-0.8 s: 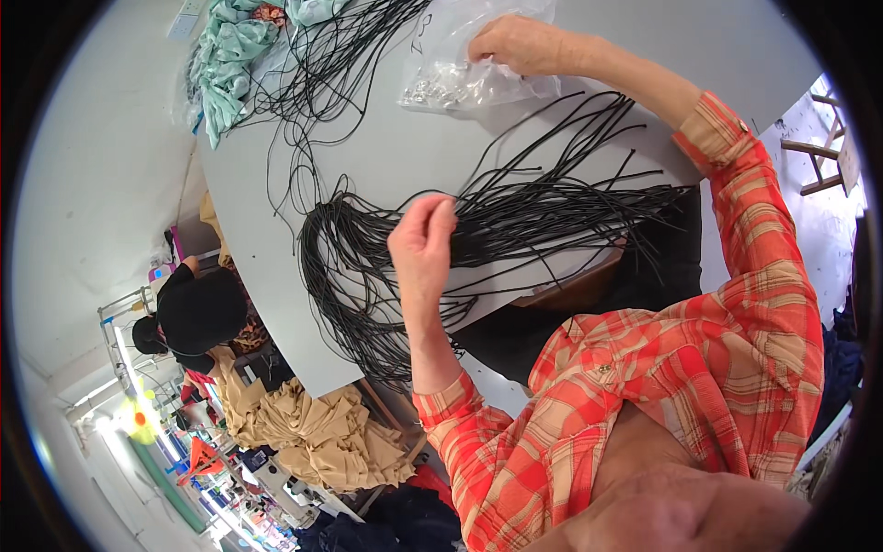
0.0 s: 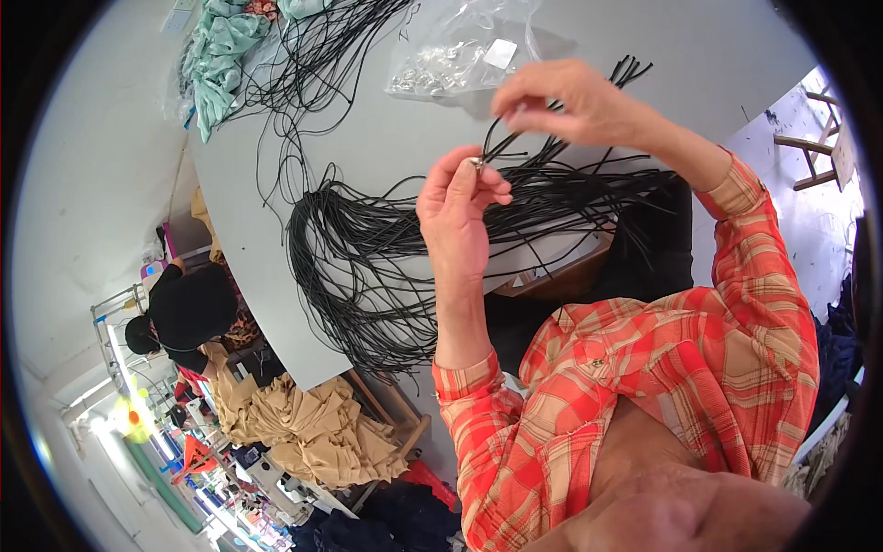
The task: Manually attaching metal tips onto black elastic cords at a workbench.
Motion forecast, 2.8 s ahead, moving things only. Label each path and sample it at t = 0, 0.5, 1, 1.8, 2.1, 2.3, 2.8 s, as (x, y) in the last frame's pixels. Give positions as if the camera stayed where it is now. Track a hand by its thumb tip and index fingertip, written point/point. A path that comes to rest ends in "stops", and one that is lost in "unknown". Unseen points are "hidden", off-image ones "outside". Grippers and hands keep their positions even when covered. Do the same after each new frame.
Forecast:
small silver metal cord tip: (476, 163) (447, 182) (456, 188) (454, 185) (454, 183) (443, 197) (428, 214)
single black elastic cord: hidden (500, 119) (466, 160) (461, 189) (468, 169) (460, 186) (444, 204)
left hand: (465, 161)/(478, 145) (457, 183)/(444, 165) (473, 192)/(445, 170) (474, 185)/(477, 174) (457, 186)/(460, 167) (446, 200)/(446, 179) (413, 225)/(436, 197)
right hand: (528, 128)/(505, 106) (564, 84)/(562, 81) (496, 138)/(513, 131) (484, 195)/(482, 187) (495, 170)/(495, 157) (488, 174)/(480, 166) (473, 203)/(468, 189)

